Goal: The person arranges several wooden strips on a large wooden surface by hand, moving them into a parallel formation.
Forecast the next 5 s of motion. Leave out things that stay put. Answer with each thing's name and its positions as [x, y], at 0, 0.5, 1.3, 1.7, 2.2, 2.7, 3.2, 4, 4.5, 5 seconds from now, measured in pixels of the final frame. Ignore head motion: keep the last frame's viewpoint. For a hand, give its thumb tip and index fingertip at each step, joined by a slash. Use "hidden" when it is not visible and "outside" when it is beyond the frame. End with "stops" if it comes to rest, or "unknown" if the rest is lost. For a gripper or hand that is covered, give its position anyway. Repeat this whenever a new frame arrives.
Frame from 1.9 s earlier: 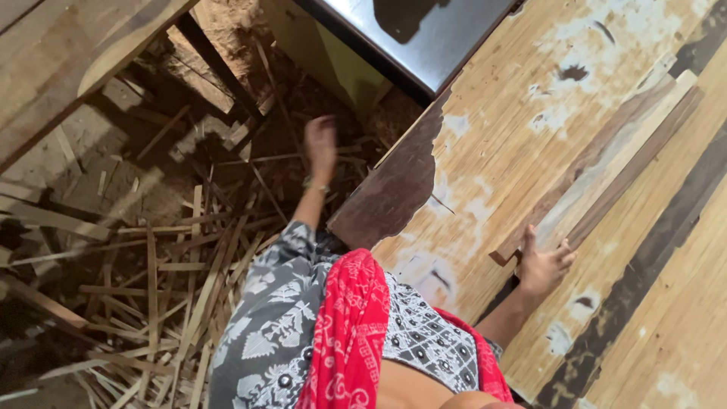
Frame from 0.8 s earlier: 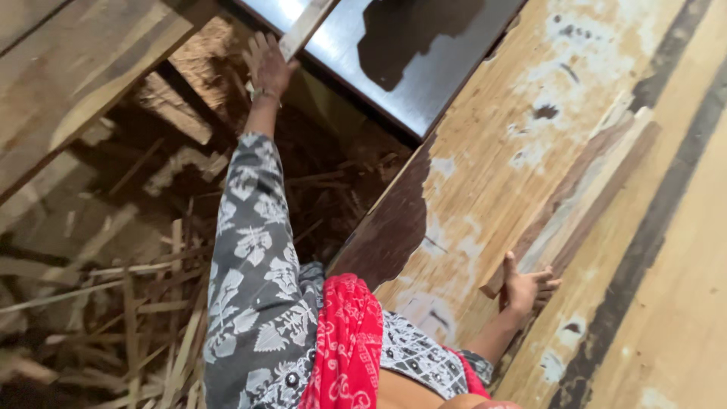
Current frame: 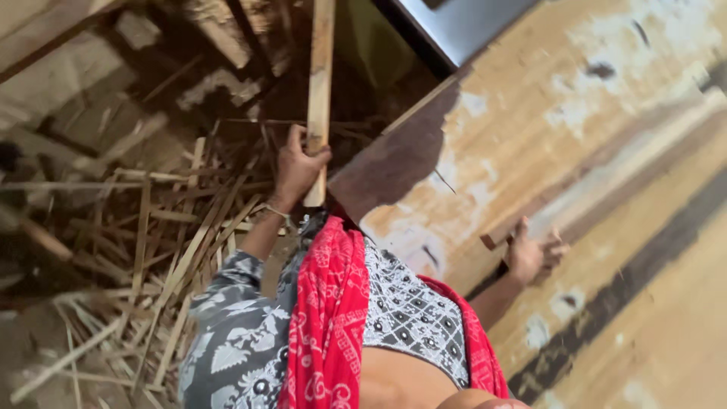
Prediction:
tan wooden strip with brown notched patches: [321, 80] [550, 145] [573, 166] [584, 156] [577, 149] [604, 162] stops
pale straight wooden strip: hidden hidden hidden hidden hidden hidden hidden outside [261, 44] [474, 85]
left hand: [330, 151]/[312, 137] [498, 204]/[500, 163] [520, 210]/[541, 188] [517, 213]/[536, 193] [488, 215]/[511, 193] [446, 181]/[464, 159] [447, 169]/[467, 148] outside [218, 132]/[215, 126] [413, 151]/[408, 120]
right hand: [517, 225]/[557, 234] [529, 229]/[564, 234] [540, 233]/[566, 235] [532, 236]/[556, 237] [539, 243]/[563, 245] [541, 247]/[566, 264] [547, 248]/[570, 264] [548, 251]/[570, 265] [543, 247]/[567, 259] [537, 238]/[565, 248]

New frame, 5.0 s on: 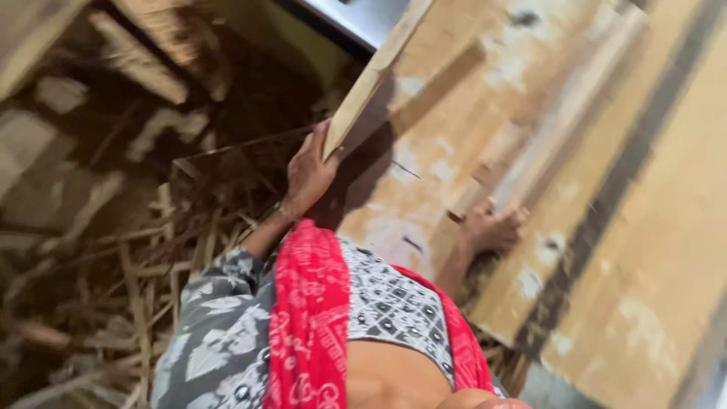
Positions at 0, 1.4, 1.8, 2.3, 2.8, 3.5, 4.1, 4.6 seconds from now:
pale straight wooden strip: [377, 70] [510, 95] [521, 99] [523, 96] [525, 98] [507, 93] stops
left hand: [339, 150]/[325, 121] [458, 155]/[466, 120] [471, 148]/[491, 122] [475, 139]/[485, 133] [472, 141]/[483, 138] [416, 175]/[426, 170] [368, 190]/[381, 172] [390, 180]/[396, 168]
right hand: [493, 202]/[520, 205] [492, 202]/[519, 204] [493, 204]/[519, 205] [493, 204]/[519, 204] [494, 205]/[519, 206] [499, 207]/[523, 208] [507, 205]/[528, 214] [510, 202]/[531, 211]

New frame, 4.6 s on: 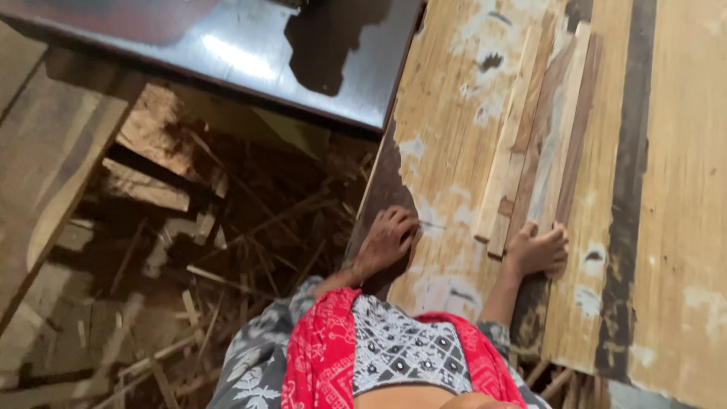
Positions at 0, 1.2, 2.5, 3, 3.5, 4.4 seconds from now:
pale slightly curved wooden strip: hidden hidden [226, 49] [285, 159] [372, 52] [459, 179]
left hand: [413, 236]/[415, 224] [434, 216]/[436, 210] [223, 96]/[195, 70] [251, 286]/[225, 256] [358, 133]/[339, 105] [409, 288]/[406, 245]
right hand: [532, 222]/[556, 225] [536, 214]/[553, 214] [535, 205]/[552, 205] [528, 233]/[547, 232] [526, 240]/[545, 239] [531, 247]/[550, 246]

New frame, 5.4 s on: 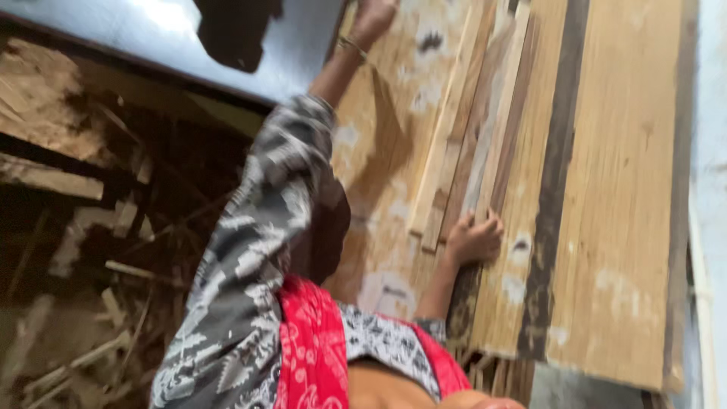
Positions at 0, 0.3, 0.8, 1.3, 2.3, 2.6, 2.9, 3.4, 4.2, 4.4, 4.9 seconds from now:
brown wooden strip: hidden hidden hidden hidden [288, 130] [400, 145] [432, 155] [437, 133] [433, 123] [431, 122] [422, 121]
left hand: [400, 73]/[389, 46] [373, 129]/[372, 103] [268, 157]/[261, 128] [118, 56]/[81, 55] [257, 242]/[239, 213] [360, 225]/[356, 193] [392, 242]/[398, 206] [412, 241]/[410, 192] [405, 233]/[406, 193] [403, 233]/[401, 192] [396, 226]/[393, 190]
right hand: [473, 213]/[490, 214] [470, 211]/[488, 210] [473, 208]/[488, 207] [474, 210]/[488, 208] [476, 202]/[492, 200] [477, 207]/[493, 203] [475, 210]/[490, 206] [470, 209]/[485, 206] [465, 208]/[480, 206] [461, 208]/[477, 204] [455, 203]/[470, 198]

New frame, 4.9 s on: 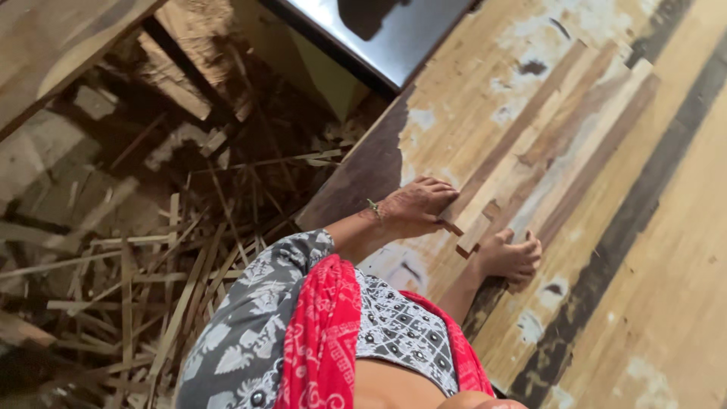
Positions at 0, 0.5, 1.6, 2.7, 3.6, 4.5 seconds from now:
cream wooden strip with dark edge: hidden hidden outside [484, 148] [513, 132] [513, 132]
thin flexible wood sliver: hidden hidden hidden [353, 8] [284, 8] hidden
left hand: [444, 227]/[455, 191] [409, 158]/[421, 149] [249, 26]/[237, 1] [448, 228]/[453, 193] [217, 63]/[236, 47] [262, 130]/[261, 118]
right hand: [509, 230]/[527, 232] [515, 233]/[533, 235] [511, 246]/[529, 249] [510, 236]/[530, 235] [523, 234]/[541, 236] [525, 233]/[548, 240]

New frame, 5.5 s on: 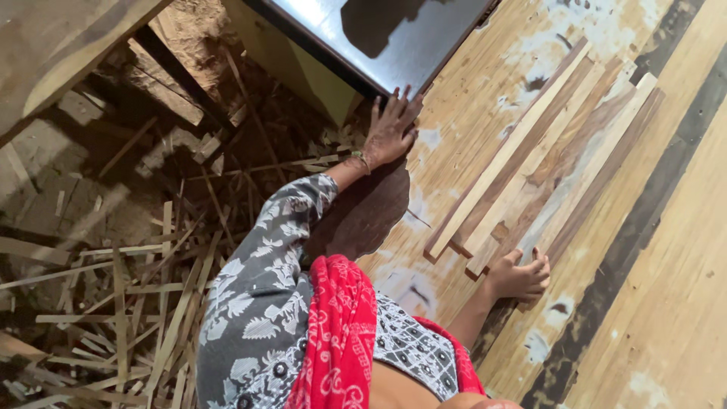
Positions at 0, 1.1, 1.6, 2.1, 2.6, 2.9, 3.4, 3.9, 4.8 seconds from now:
cream wooden strip with dark edge: [505, 148] [505, 148] [505, 148] [505, 148] [505, 148] [505, 148] [505, 148] [505, 148] [518, 158]
pale wooden strip with purplish-brown patch: hidden [288, 10] [320, 106] [469, 183] [496, 177] [508, 172] [514, 155] [505, 146] hidden
left hand: [417, 131]/[419, 95] [274, 29]/[260, 5] [270, 183]/[256, 148] [410, 249]/[410, 212] [445, 250]/[451, 209] [448, 260]/[461, 215] [456, 248]/[468, 208] [464, 184]/[475, 162] [538, 136]/[541, 107]
right hand: [519, 252]/[535, 251] [523, 260]/[538, 260] [524, 259]/[538, 260] [530, 262]/[547, 264] [529, 261]/[545, 260] [531, 261]/[547, 259] [530, 258]/[546, 258] [528, 256]/[544, 255] [526, 273]/[541, 273]

